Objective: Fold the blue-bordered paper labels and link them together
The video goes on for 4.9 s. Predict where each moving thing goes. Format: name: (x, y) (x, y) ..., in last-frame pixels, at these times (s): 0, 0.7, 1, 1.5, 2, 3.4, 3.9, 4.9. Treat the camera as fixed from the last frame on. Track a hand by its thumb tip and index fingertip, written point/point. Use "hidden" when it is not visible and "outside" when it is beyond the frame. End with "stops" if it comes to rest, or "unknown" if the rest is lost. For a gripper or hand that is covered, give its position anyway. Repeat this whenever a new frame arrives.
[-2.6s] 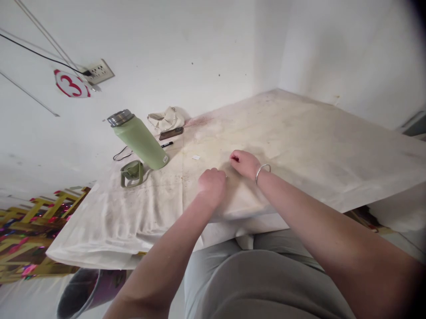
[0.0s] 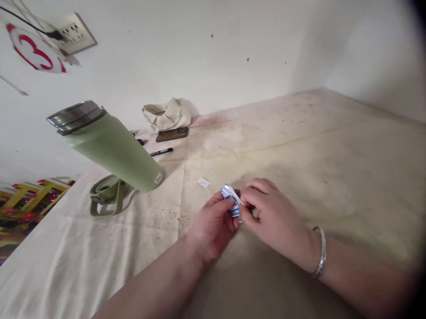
blue-bordered paper labels: (232, 200) (233, 200) (233, 202) (230, 202) (232, 200) (238, 214) (235, 219) (239, 221)
left hand: (237, 198)/(239, 192) (232, 193)/(243, 192) (233, 194)/(243, 194) (218, 185)/(245, 190) (229, 190)/(245, 190) (234, 194)/(246, 198) (240, 199)/(252, 211) (244, 199)/(254, 215)
right hand: (247, 204)/(248, 211) (241, 209)/(240, 213) (241, 209)/(238, 212) (241, 208)/(241, 214) (239, 210)/(234, 212) (237, 211)/(230, 192) (234, 204)/(231, 198) (240, 196)/(240, 203)

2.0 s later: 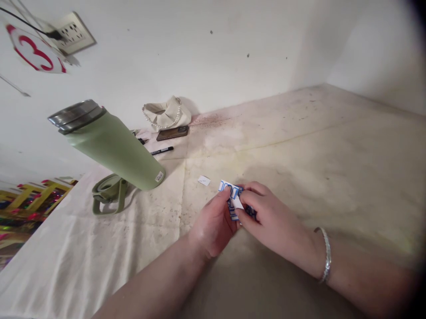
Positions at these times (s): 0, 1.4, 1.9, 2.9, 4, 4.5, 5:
blue-bordered paper labels: (233, 198) (239, 211) (236, 216) (240, 218) (242, 221) (243, 222) (244, 223)
left hand: (229, 187)/(245, 188) (235, 192)/(247, 195) (241, 196)/(253, 208) (245, 196)/(255, 212) (247, 197)/(254, 212) (247, 199)/(255, 214) (248, 200)/(256, 216)
right hand: (240, 208)/(235, 209) (238, 208)/(231, 189) (235, 202)/(232, 196) (240, 193)/(241, 200) (241, 195)/(240, 200) stops

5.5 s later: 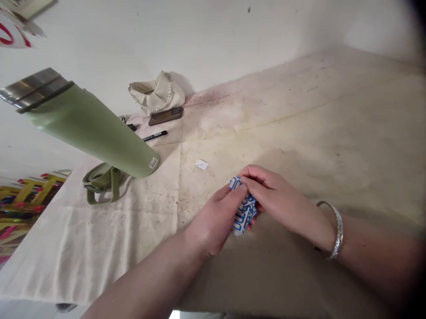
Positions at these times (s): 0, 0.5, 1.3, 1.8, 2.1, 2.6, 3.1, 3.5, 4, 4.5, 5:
blue-bordered paper labels: (244, 207) (244, 208) (243, 211) (242, 206) (239, 203) (237, 197) (237, 197) (237, 199) (237, 200) (238, 203) (238, 205)
left hand: (246, 182)/(255, 200) (247, 183)/(257, 197) (246, 187)/(255, 205) (247, 185)/(255, 198) (245, 184)/(252, 201) (243, 184)/(245, 197) (240, 185)/(245, 204) (242, 191)/(247, 205) stops
right hand: (236, 181)/(239, 186) (237, 179)/(240, 188) (236, 184)/(239, 191) (236, 181)/(240, 188) (236, 180)/(239, 189) (233, 191)/(228, 177) (233, 193)/(225, 178) (232, 193)/(224, 181) (231, 192)/(224, 183) (233, 187)/(226, 187) (233, 187)/(226, 192)

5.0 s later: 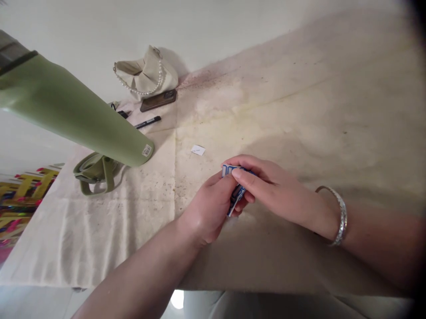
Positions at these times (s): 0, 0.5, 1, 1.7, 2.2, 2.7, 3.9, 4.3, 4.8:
blue-bordered paper labels: (236, 189) (236, 190) (236, 191) (237, 195) (238, 197) (238, 198) (235, 171) (236, 169) (237, 163)
left hand: (242, 174)/(248, 191) (242, 173)/(249, 192) (241, 173)/(250, 193) (241, 177)/(249, 196) (241, 178)/(251, 197) (241, 180)/(253, 200) (247, 172)/(245, 179) (246, 170)/(241, 178) (245, 168)/(240, 177)
right hand: (230, 170)/(223, 176) (229, 170)/(229, 183) (230, 171)/(229, 183) (230, 174)/(225, 185) (230, 175)/(225, 185) (229, 176)/(225, 187) (232, 170)/(228, 170) (238, 161)/(241, 168) (242, 154)/(243, 164)

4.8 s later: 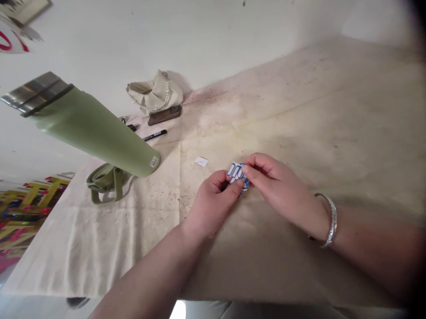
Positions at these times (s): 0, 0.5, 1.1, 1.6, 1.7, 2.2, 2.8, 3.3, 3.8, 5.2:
blue-bordered paper labels: (238, 175) (236, 174) (239, 175) (239, 177) (240, 177) (240, 178) (241, 180) (242, 181) (243, 185) (245, 195)
left hand: (245, 180)/(241, 188) (242, 179)/(240, 186) (243, 180)/(240, 189) (243, 179)/(241, 189) (243, 180)/(242, 189) (244, 181)/(244, 190) (246, 184)/(245, 193) (248, 185)/(248, 193) (251, 188)/(249, 198) (256, 200)/(259, 207)
right hand: (242, 167)/(243, 176) (239, 170)/(240, 177) (244, 163)/(245, 174) (239, 169)/(245, 180) (240, 168)/(246, 180) (241, 167)/(245, 180) (240, 168)/(242, 181) (240, 169)/(244, 182) (239, 171)/(241, 183) (237, 178)/(247, 195)

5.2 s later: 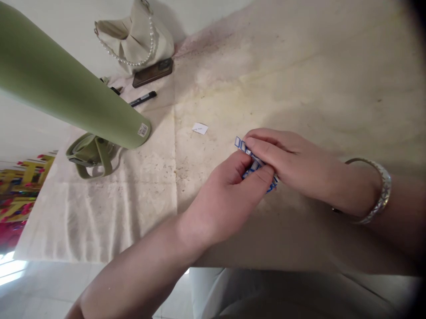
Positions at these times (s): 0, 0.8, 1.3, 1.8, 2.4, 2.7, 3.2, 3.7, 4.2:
blue-bordered paper labels: (254, 162) (257, 170) (259, 174) (267, 181) (260, 160) (258, 162) (257, 159) (260, 164) (269, 172)
left hand: (270, 167)/(272, 175) (282, 180)/(276, 183) (288, 182)/(276, 184) (301, 193)/(282, 178) (269, 184)/(272, 193) (269, 171)/(262, 186) (266, 167)/(256, 181) (272, 174)/(270, 185) (290, 192)/(272, 197)
right hand: (244, 141)/(257, 163) (246, 146)/(255, 167) (246, 146)/(252, 168) (245, 142)/(243, 167) (251, 143)/(263, 163) (251, 140)/(261, 160) (250, 139)/(256, 159) (250, 138)/(250, 154) (250, 142)/(246, 159)

